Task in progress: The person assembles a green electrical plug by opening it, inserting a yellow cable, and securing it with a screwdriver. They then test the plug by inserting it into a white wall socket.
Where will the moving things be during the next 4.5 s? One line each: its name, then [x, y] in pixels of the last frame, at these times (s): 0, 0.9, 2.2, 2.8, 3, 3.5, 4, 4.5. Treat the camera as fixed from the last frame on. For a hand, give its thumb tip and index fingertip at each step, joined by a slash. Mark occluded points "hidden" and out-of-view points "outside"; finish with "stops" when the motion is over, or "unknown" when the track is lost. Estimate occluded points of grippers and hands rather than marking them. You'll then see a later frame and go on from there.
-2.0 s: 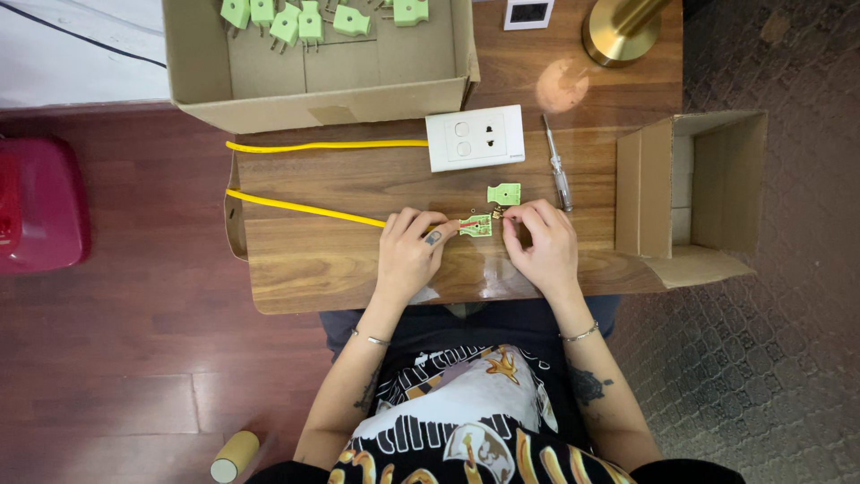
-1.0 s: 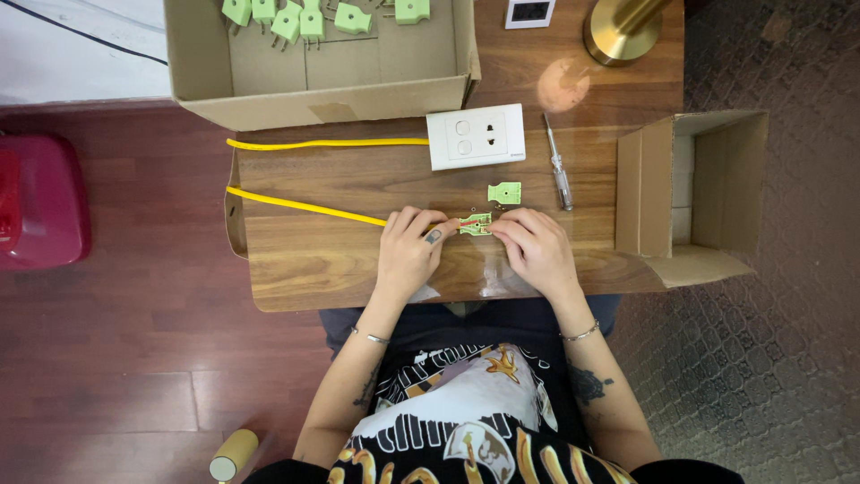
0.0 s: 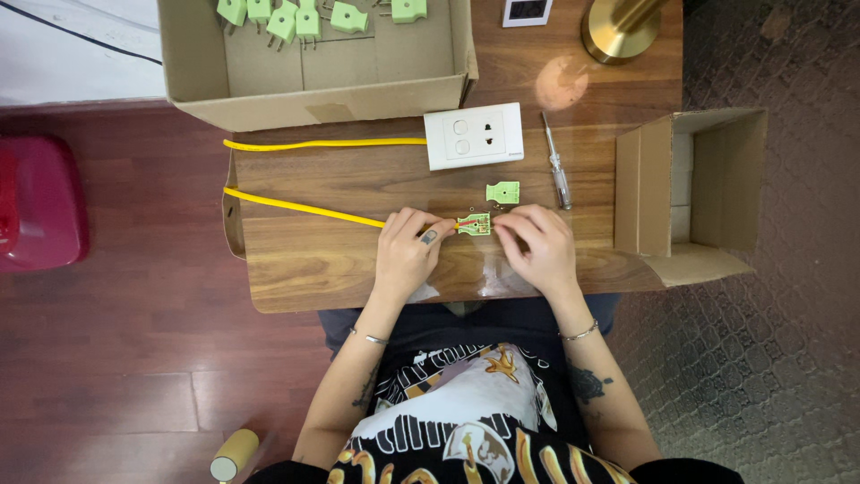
right hand: [499, 226]/[495, 222] [510, 216]/[510, 217] [501, 220]/[495, 220] [489, 227]/[489, 220] [487, 226]/[488, 218] [489, 225]/[487, 221] [489, 225]/[488, 218] [510, 203]/[503, 188]

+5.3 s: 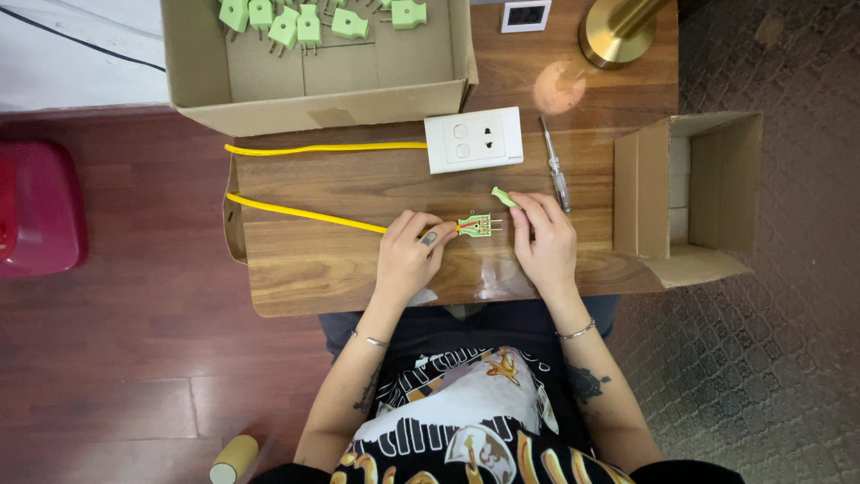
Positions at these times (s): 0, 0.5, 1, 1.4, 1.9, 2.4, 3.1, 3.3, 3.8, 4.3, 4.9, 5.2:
green plug cover: [504, 198] [510, 198] [506, 197] [507, 199] [483, 224] [475, 229] stops
left hand: [452, 229]/[455, 226] [452, 229]/[453, 228] [452, 229]/[453, 228] [451, 229]/[454, 228] [454, 233]/[454, 231] [454, 233]/[453, 231] [454, 232]/[454, 231] [454, 232]/[454, 231] [454, 234]/[454, 231] [476, 245]/[473, 226] [470, 236]/[469, 241] [469, 237]/[469, 243]
right hand: [513, 208]/[508, 197] [517, 209]/[515, 186] [511, 208]/[516, 185] [505, 212]/[516, 188] [486, 234]/[489, 211] [480, 239]/[481, 218] [479, 240]/[480, 219] [479, 240]/[479, 220] [480, 241]/[479, 219] [482, 244]/[481, 232] [486, 239]/[487, 237] [489, 240]/[487, 238]

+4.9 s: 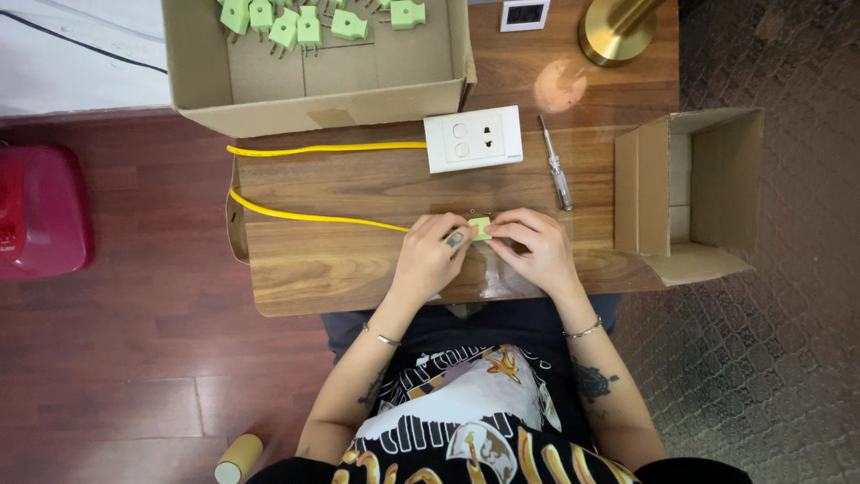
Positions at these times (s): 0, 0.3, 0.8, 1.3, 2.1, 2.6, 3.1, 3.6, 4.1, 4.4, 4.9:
left hand: [470, 234]/[469, 239] [469, 235]/[469, 241] [473, 239]/[467, 243] [465, 214]/[467, 212] [465, 211]/[459, 210] [472, 238]/[473, 229] [473, 237]/[476, 230] [472, 239]/[476, 229] [467, 239]/[473, 235] stops

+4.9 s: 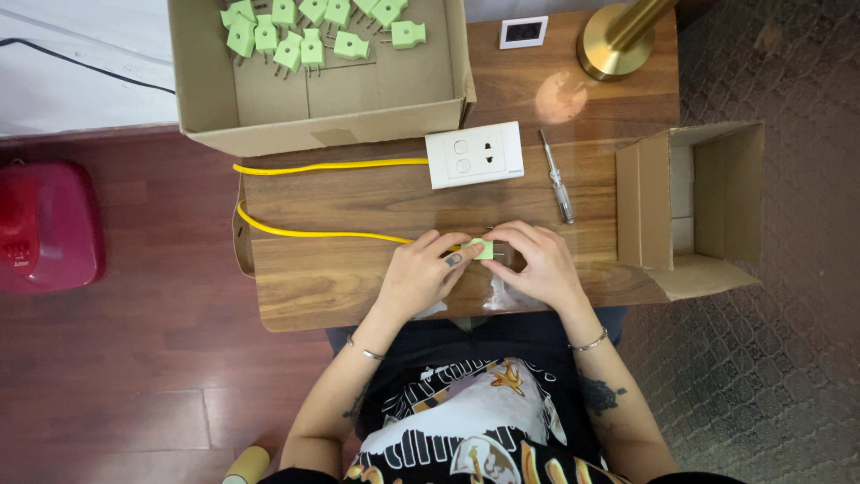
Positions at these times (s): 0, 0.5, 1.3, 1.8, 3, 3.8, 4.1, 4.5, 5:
green plug base: [481, 250] [481, 249] [470, 220] stops
green plug cover: [481, 249] [481, 247] [471, 220] stops
left hand: [467, 257]/[476, 252] [469, 257]/[474, 246] [467, 235]/[466, 222] stops
right hand: [485, 261]/[485, 240] [495, 250]/[494, 229] [500, 232]/[495, 227] [494, 230]/[493, 228] [480, 230]/[483, 229] stops

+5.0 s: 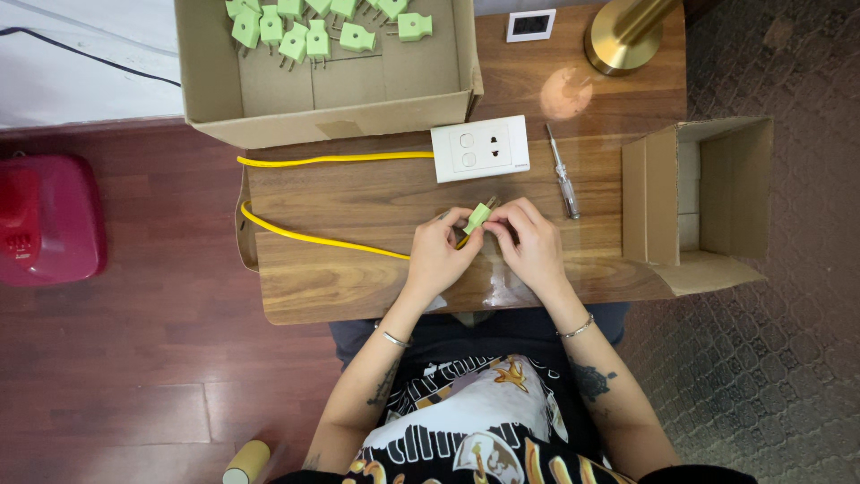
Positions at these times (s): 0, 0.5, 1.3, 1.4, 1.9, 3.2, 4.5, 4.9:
clear-handled screwdriver: [562, 171] [562, 171] [564, 177] [564, 187] [553, 235] [515, 241] stops
right hand: [484, 221]/[490, 221] [527, 210]/[527, 204] [565, 200]/[582, 198] [567, 205]/[582, 203] [561, 241]/[566, 239] [523, 251]/[524, 249] [521, 248]/[522, 231] [521, 253]/[524, 234]

